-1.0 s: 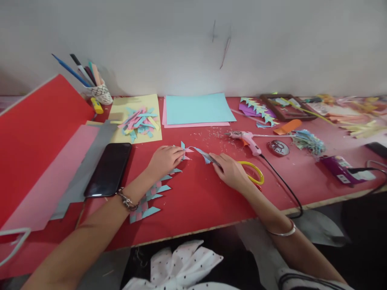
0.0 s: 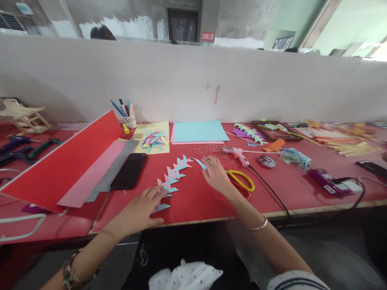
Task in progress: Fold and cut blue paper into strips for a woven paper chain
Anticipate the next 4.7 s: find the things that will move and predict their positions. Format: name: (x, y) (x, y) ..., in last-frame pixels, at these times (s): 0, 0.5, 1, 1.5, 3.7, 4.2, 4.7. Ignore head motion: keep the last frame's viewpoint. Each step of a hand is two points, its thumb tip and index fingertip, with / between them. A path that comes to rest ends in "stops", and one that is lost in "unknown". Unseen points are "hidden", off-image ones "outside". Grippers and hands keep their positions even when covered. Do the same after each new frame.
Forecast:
pink and blue woven paper chain: (171, 178) (174, 186) (184, 135) (191, 110) (241, 131) (244, 131) (247, 131)
left hand: (157, 221)/(168, 193) (152, 210)/(165, 207) (163, 116)/(169, 108) (171, 143)/(192, 157) unknown
right hand: (205, 171)/(200, 162) (180, 215)/(171, 183) (184, 140)/(182, 143) (188, 113)/(188, 120) (236, 125)/(238, 125) unknown

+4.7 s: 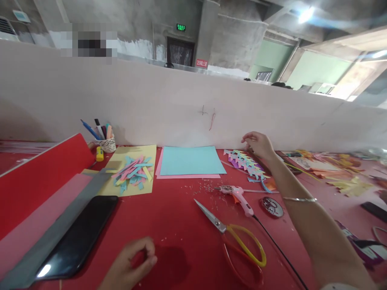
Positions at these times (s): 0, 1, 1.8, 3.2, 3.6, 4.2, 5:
scissors with red and yellow handles: (226, 230) (227, 232) (189, 231) (187, 225) stops
left hand: (158, 253)/(144, 267) (151, 287)/outside (178, 281)/(192, 258) unknown
right hand: (244, 141)/(241, 142) (232, 234)/(225, 234) (192, 222)/(190, 217) unknown

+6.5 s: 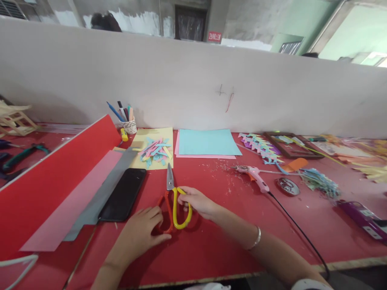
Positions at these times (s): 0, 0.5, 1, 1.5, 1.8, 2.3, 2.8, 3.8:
scissors with red and yellow handles: (173, 193) (166, 187) (162, 182) (162, 182) (162, 182) (162, 182) (162, 182) hidden
light blue paper sheet: (208, 143) (208, 143) (208, 143) (208, 143) (208, 143) (208, 142) (207, 135) (187, 210)
left hand: (168, 234)/(160, 230) (150, 219)/(146, 219) (151, 212)/(146, 214) (153, 211)/(148, 214) (151, 213)/(148, 215) stops
right hand: (181, 202)/(176, 198) (172, 189)/(167, 190) (186, 152)/(191, 145) (186, 153)/(188, 149) (188, 155)/(189, 146) (187, 152)/(188, 148) (199, 138)/(201, 134) (232, 234)/(211, 225)

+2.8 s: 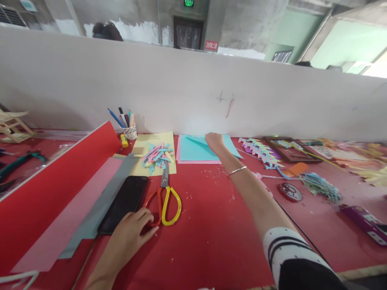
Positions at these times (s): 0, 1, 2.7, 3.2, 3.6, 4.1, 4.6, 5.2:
scissors with red and yellow handles: (165, 190) hidden (149, 161) (169, 160) (170, 163) (167, 161) stops
light blue paper sheet: (209, 141) (197, 225) (205, 240) (204, 229) (213, 237) (214, 244) (212, 240) (213, 240)
right hand: (201, 144)/(203, 140) (246, 249)/(224, 240) outside/(196, 255) (204, 266)/(196, 251) (205, 266)/(199, 256) outside/(197, 260) outside/(196, 261) outside/(196, 259)

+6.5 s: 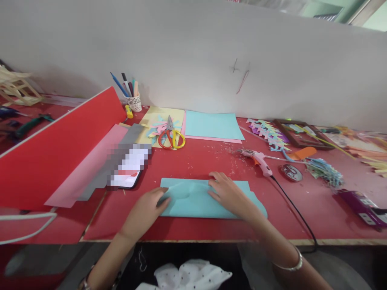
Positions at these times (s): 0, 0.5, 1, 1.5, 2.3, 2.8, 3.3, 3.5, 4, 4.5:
light blue paper sheet: (206, 199) (207, 200) (211, 204) (216, 196) (221, 195) (221, 197) (223, 199) (225, 201) (226, 209) (207, 209)
left hand: (169, 195)/(170, 195) (179, 191)/(189, 177) (197, 190)/(190, 195) (181, 185)/(178, 190) (189, 186)/(182, 199) (189, 188)/(175, 201) (186, 187)/(171, 202) (187, 188)/(172, 203) (194, 189)/(194, 185) (169, 187)/(169, 190)
right hand: (209, 189)/(209, 190) (207, 184)/(209, 190) (204, 188)/(204, 190) (218, 181)/(217, 187) (208, 180)/(212, 185) (209, 179)/(213, 187) (209, 180)/(207, 186) (210, 181)/(209, 187) (203, 190)/(204, 193) (220, 189)/(221, 194)

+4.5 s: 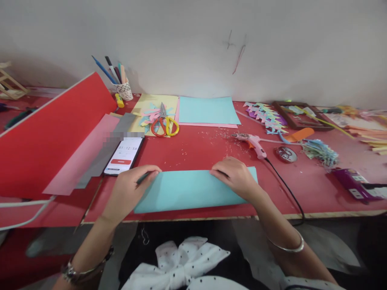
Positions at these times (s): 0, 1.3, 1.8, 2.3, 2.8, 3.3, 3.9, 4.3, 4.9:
light blue paper sheet: (197, 190) (197, 190) (197, 190) (193, 185) stops
left hand: (158, 170)/(160, 174) (183, 173)/(180, 181) (186, 173)/(181, 181) (176, 169)/(173, 175) (176, 170)/(175, 171) (176, 170)/(176, 170) (155, 166)/(157, 170) (198, 192)/(201, 175) (166, 200)/(171, 182)
right hand: (210, 170)/(212, 176) (203, 170)/(205, 178) (190, 171)/(194, 177) (208, 166)/(210, 171) (212, 166)/(215, 172) (194, 167)/(197, 169) stops

